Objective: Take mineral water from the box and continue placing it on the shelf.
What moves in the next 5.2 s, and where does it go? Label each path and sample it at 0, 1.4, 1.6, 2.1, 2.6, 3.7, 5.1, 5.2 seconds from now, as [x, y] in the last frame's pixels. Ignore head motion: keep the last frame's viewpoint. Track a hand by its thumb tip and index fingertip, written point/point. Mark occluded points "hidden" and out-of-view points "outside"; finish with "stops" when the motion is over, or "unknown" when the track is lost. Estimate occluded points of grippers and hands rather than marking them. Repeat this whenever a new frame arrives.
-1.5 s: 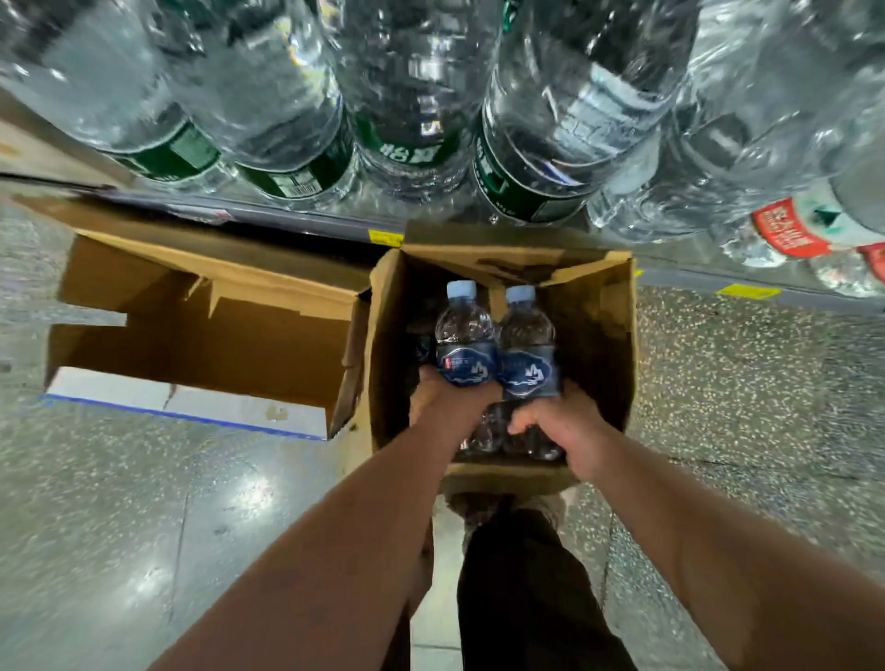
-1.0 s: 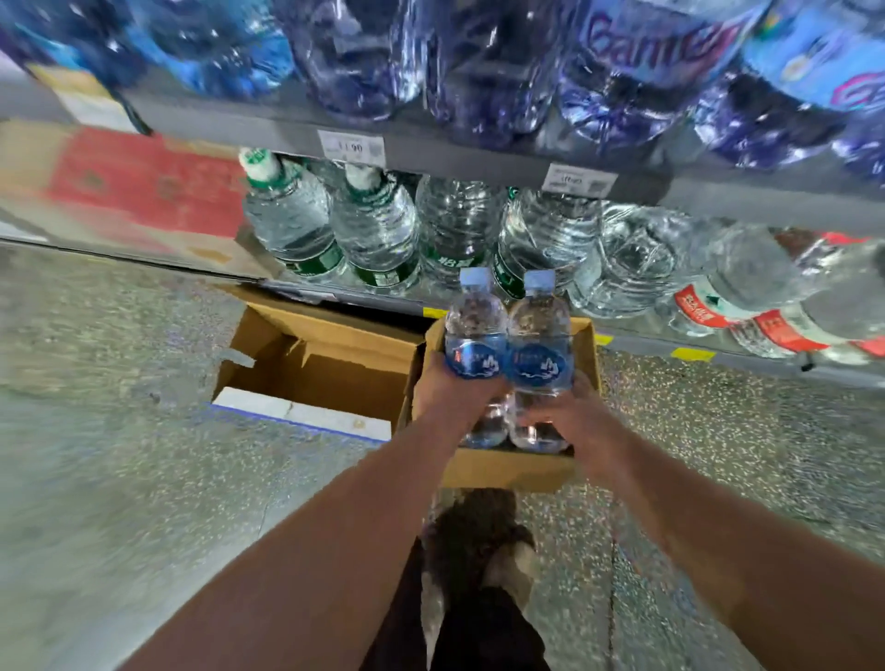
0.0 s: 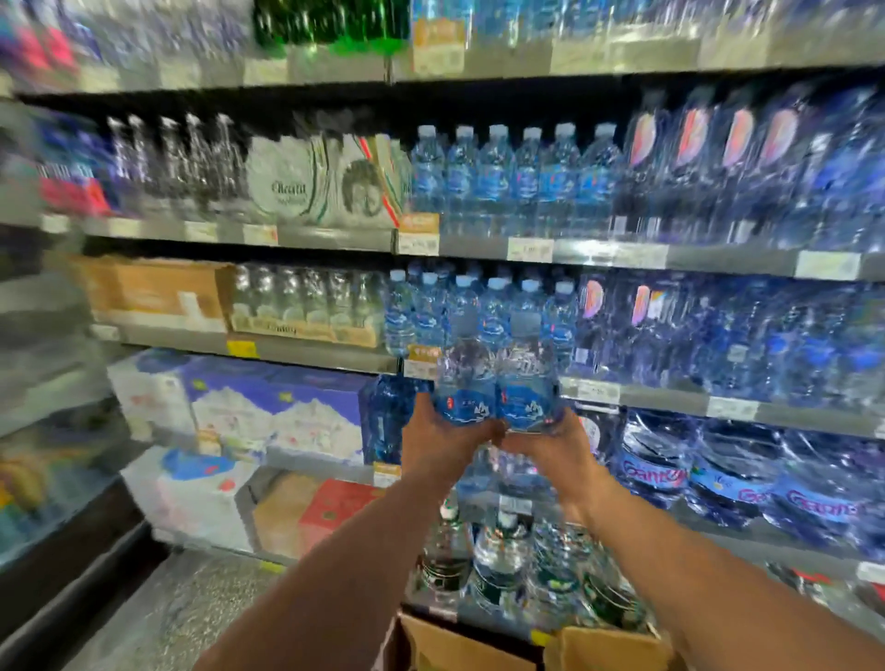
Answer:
small blue-label water bottle: [466, 394] [488, 191] [483, 184] [484, 159] [483, 163] [479, 176] [486, 162] [486, 162]
small blue-label water bottle: [527, 394] [532, 190] [524, 182] [526, 163] [528, 175] [517, 182] stops
left hand: [506, 423]/[457, 408] [511, 211]/[484, 212] [508, 196]/[467, 202] [509, 176]/[485, 190] [509, 180]/[484, 186] [499, 203]/[474, 201] [554, 186]/[567, 204] [550, 180]/[568, 201]
right hand: [496, 447]/[516, 418] [508, 220]/[527, 218] [500, 202]/[538, 198] [505, 185]/[544, 182] [504, 193]/[552, 187] [498, 206]/[538, 195] [574, 194]/[559, 208] [570, 194]/[560, 211]

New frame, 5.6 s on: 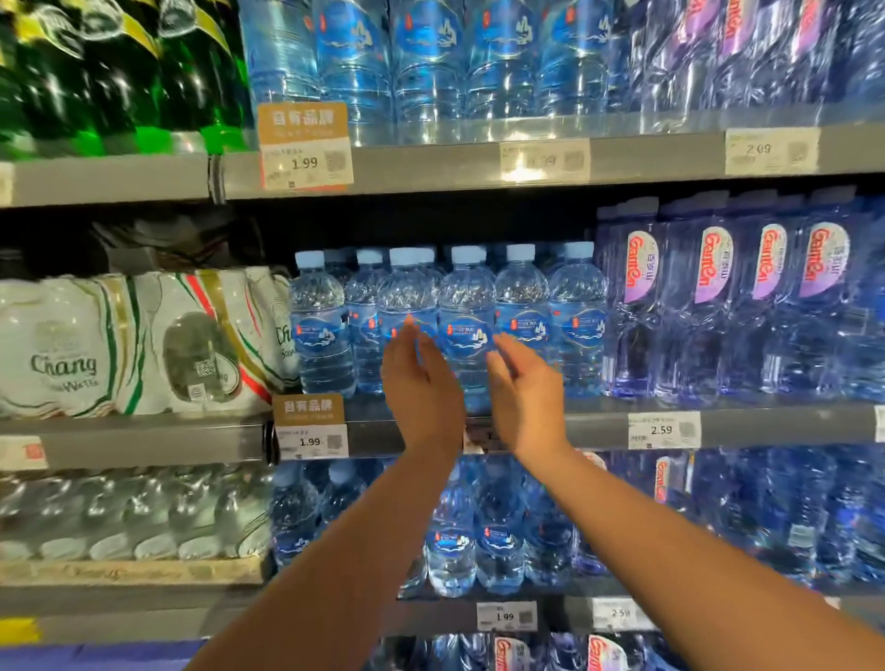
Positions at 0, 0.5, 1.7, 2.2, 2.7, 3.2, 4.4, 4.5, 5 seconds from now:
left hand: [422, 336]/[419, 320] [436, 350]/[383, 335] [438, 455]/[423, 458] [672, 610]/[639, 596] outside outside outside outside outside
right hand: [490, 351]/[478, 359] [460, 359]/[502, 329] [497, 453]/[514, 456] [715, 612]/[725, 583] outside outside outside outside outside

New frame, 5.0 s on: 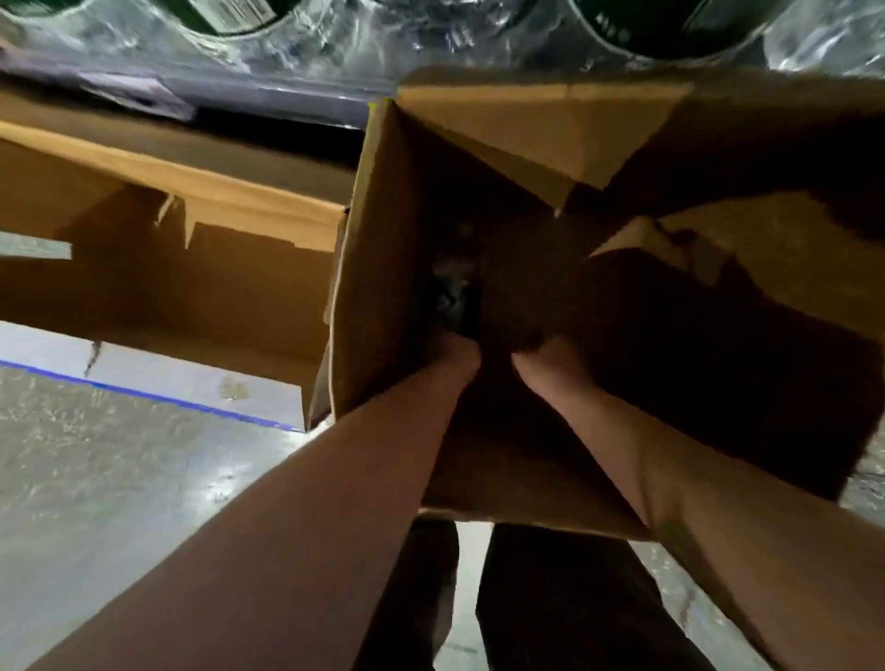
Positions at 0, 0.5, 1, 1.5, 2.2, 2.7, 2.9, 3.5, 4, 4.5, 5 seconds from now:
small blue-label water bottle: [455, 293] [494, 273] [488, 262] hidden hidden hidden hidden hidden hidden hidden hidden
left hand: [463, 332]/[444, 329] [503, 304]/[486, 307] [498, 282]/[495, 298] [513, 299]/[507, 330] unknown
right hand: [516, 349]/[519, 352] [502, 342]/[510, 319] [511, 365]/[513, 330] [491, 506]/[485, 421] unknown

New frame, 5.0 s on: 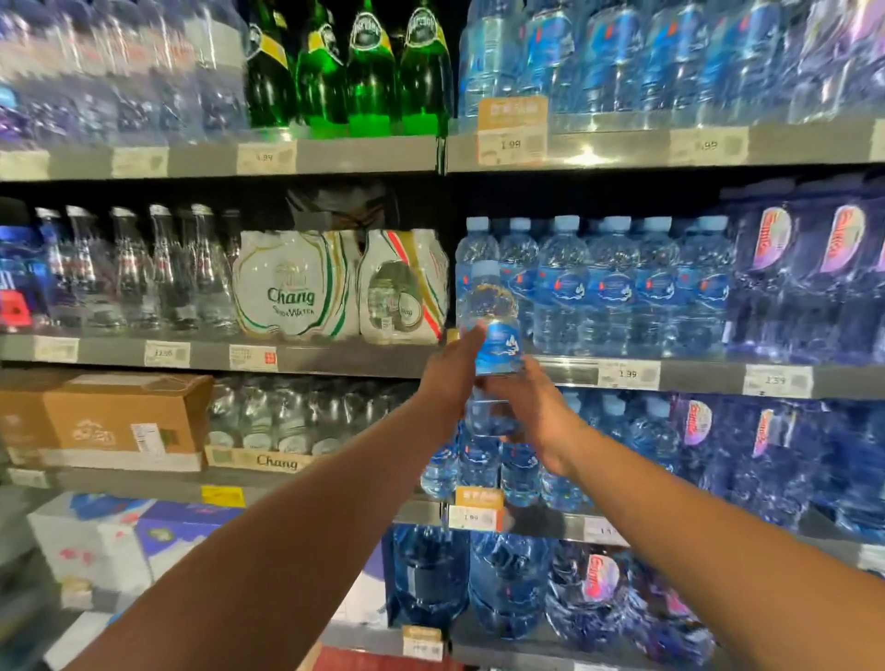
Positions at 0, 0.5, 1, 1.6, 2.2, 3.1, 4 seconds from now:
small blue-label water bottle: [491, 346] [498, 272] [502, 252] [507, 270] [508, 281] [513, 285] [514, 286]
left hand: [486, 326]/[495, 348] [523, 266]/[495, 271] [514, 249]/[511, 248] [516, 271]/[509, 270] [511, 282]/[487, 267] [524, 289]/[486, 267] [523, 307]/[487, 284]
right hand: [481, 369]/[481, 370] [485, 300]/[505, 294] [485, 279]/[505, 266] [498, 297]/[523, 281] [503, 299]/[524, 291] [548, 315]/[585, 300] [542, 315]/[585, 304]

